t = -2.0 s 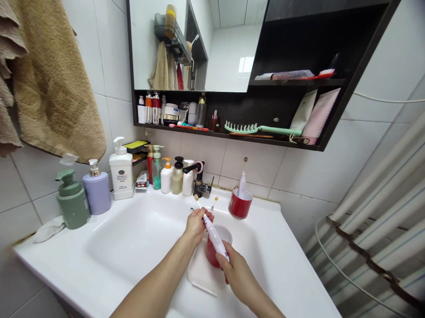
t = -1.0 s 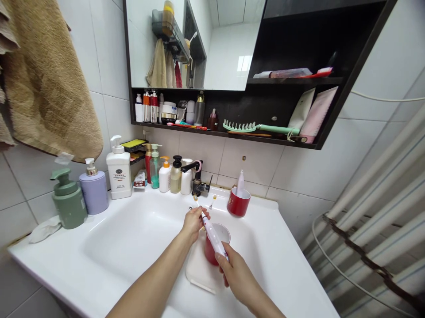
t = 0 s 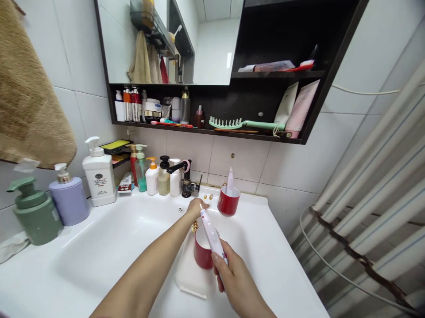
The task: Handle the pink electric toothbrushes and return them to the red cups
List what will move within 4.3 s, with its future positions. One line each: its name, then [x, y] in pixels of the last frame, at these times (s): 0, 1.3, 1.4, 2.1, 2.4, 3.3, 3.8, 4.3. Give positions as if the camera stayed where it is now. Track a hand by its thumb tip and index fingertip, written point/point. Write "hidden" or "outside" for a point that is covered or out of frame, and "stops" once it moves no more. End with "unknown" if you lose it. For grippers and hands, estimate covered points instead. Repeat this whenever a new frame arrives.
pink electric toothbrush with cartoon print: [215, 244] [203, 256] [203, 256] [210, 265] [211, 261] [213, 262] [212, 264] [213, 219]
white toothbrush head: [204, 199] [185, 205] [186, 205] [188, 204] [190, 204] [194, 205] [194, 205] [217, 183]
left hand: [209, 204]/[205, 205] [192, 207]/[193, 211] [192, 206]/[193, 210] [195, 207]/[194, 211] [199, 210]/[198, 213] [202, 211]/[202, 213] [203, 212]/[203, 215] [201, 256]/[206, 249]
right hand: [213, 252]/[209, 242] [205, 265]/[201, 258] [205, 264]/[200, 259] [208, 260]/[203, 256] [208, 259]/[204, 254] [208, 256]/[204, 254] [209, 255]/[204, 260] [209, 217]/[209, 219]

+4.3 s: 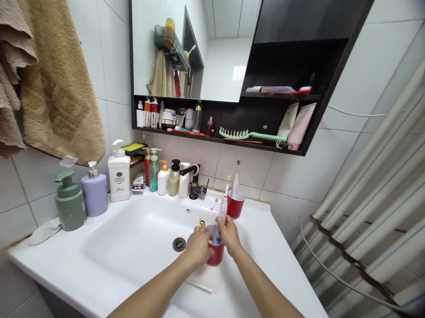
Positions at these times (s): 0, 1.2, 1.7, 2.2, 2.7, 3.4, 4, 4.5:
pink electric toothbrush with cartoon print: [222, 216] [264, 195] [261, 200] stops
plain pink electric toothbrush: [235, 188] [235, 188] [230, 212] [211, 223] [217, 216] [217, 239] [214, 241] [215, 249]
red cup with gold ornament: [214, 248] [258, 215] stops
red cup with gold ornament: [234, 204] [234, 204] [226, 227] [215, 247] [211, 245] stops
white toothbrush head: [227, 185] [270, 177] stops
white toothbrush head: [238, 168] [238, 168] [239, 186] [206, 195] [230, 186] [199, 206] stops
left hand: [210, 249]/[215, 243] [251, 211]/[257, 205] [225, 232]/[229, 232] [213, 250]/[218, 245] [204, 218]/[206, 218] [205, 210]/[207, 214] [203, 210]/[204, 212] [202, 209]/[203, 213]

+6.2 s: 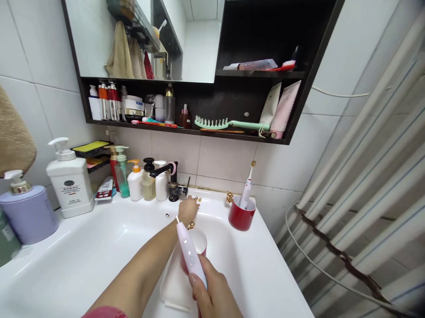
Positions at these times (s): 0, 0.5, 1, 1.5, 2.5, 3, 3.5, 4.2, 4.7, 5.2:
plain pink electric toothbrush: [193, 261] [199, 262] [190, 275] [189, 282] [192, 279] [191, 285] [193, 279] [193, 274] [192, 285] [200, 217]
white toothbrush head: [199, 202] [187, 199] [170, 210] [171, 213] [174, 210] [172, 211] [176, 211] [178, 211] [178, 210] [216, 172]
left hand: [197, 206]/[197, 205] [189, 207]/[191, 209] [175, 213]/[171, 218] [175, 212]/[174, 220] [179, 216]/[177, 222] [178, 214]/[178, 221] [182, 216]/[183, 223] [183, 217]/[187, 226] [184, 216]/[187, 226] [188, 252]/[193, 244]
right hand: [191, 274]/[188, 262] [197, 268]/[192, 259] [188, 277]/[183, 274] [186, 274]/[182, 281] [188, 275]/[184, 275] [186, 273]/[184, 284] [188, 274]/[187, 277] [188, 272]/[185, 269] [189, 269]/[186, 281] [196, 215]/[198, 215]

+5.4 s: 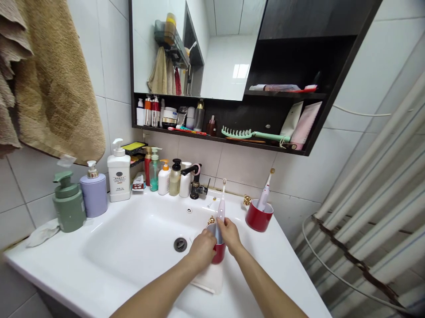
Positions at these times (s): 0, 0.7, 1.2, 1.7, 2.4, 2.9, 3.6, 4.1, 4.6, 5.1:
pink electric toothbrush with cartoon print: [263, 200] [266, 196] [263, 195] [272, 191] [272, 191] [261, 197] [240, 236] [222, 223] [220, 218] [230, 258]
plain pink electric toothbrush: [220, 220] [235, 189] [240, 189] stops
red cup with gold ornament: [258, 216] [259, 213] [256, 210] [253, 214] [253, 214] [254, 211] [228, 250] [214, 247] stops
red cup with gold ornament: [216, 246] [236, 207] [239, 205] [235, 205] stops
white toothbrush head: [224, 188] [237, 168] [243, 169] stops
white toothbrush head: [270, 178] [272, 176] [274, 176] [277, 176] [277, 176] [272, 175] [257, 208] [232, 200] [229, 192] [214, 206]
left hand: [212, 252]/[218, 253] [235, 210]/[237, 209] [240, 207]/[242, 206] [245, 199]/[236, 180] [230, 175]/[243, 201] [225, 222]/[225, 235] [231, 236]/[229, 221] [220, 227]/[220, 215] [212, 216]/[214, 212] [215, 213]/[218, 216]
right hand: [217, 217]/[217, 222] [258, 204]/[259, 199] [253, 199]/[256, 205] [255, 199]/[265, 183] [272, 187]/[262, 212] [257, 210]/[259, 209] [234, 252]/[233, 250] [218, 242]/[218, 233] [219, 211]/[218, 212] [219, 243]/[219, 247]

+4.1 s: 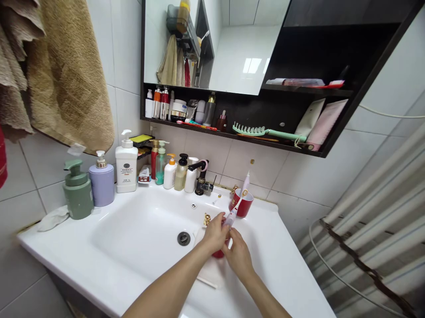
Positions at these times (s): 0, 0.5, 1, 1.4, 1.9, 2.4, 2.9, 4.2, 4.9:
pink electric toothbrush with cartoon print: [229, 222] [229, 217] [238, 258] [239, 262] [231, 248] [228, 252] [228, 251] [230, 242] [229, 248]
white toothbrush head: [240, 200] [239, 191] [223, 204] [220, 208] [209, 203] [207, 202] [206, 202] [225, 202] [225, 202]
white toothbrush head: [216, 200] [216, 200] [216, 200] [216, 200] [216, 200] [216, 200] [216, 200] [220, 200] [204, 202]
left hand: [228, 226]/[228, 214] [220, 214]/[222, 210] [225, 211]/[227, 215] [226, 214]/[225, 217] [215, 208]/[215, 212] [214, 208]/[213, 210] [212, 208]/[212, 209] [219, 202]/[220, 202] [209, 203]/[208, 205]
right hand: [225, 240]/[225, 231] [228, 210]/[226, 210] [228, 241]/[227, 246] [229, 248]/[225, 247] [226, 248]/[222, 246] [225, 246]/[220, 252] [226, 248]/[219, 250] [228, 254]/[224, 245] [229, 251]/[222, 249]

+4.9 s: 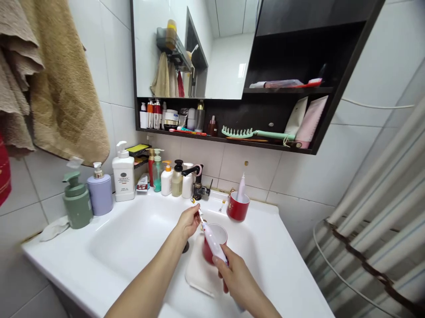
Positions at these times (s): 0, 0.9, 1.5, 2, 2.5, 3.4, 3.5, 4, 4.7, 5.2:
pink electric toothbrush with cartoon print: [217, 252] [219, 254] [222, 253] [222, 248] [223, 255] [225, 214] [221, 219] [227, 222] [276, 202] [268, 196]
red cup with gold ornament: [213, 246] [213, 246] [213, 246] [213, 246] [213, 246] [215, 247] [217, 249] [228, 251] [269, 226] [268, 215]
white toothbrush head: [197, 207] [197, 205] [206, 203] [207, 203] [209, 203] [241, 182] [227, 188] [229, 193] [280, 179] [269, 175]
left hand: [200, 206]/[199, 209] [203, 205]/[200, 210] [210, 209]/[213, 213] [212, 210]/[214, 215] [215, 212]/[217, 216] [207, 244]/[210, 239] [207, 249]/[212, 246] [222, 251]/[225, 251] [268, 218]/[273, 221] [236, 211]/[241, 210]
right hand: [216, 255]/[211, 253] [216, 254]/[211, 253] [217, 247]/[214, 250] [217, 248]/[215, 243] [217, 246]/[214, 245] [222, 210]/[223, 210] [217, 216]/[217, 219] [228, 223]/[226, 224] [274, 205]/[274, 203] [256, 204]/[259, 198]

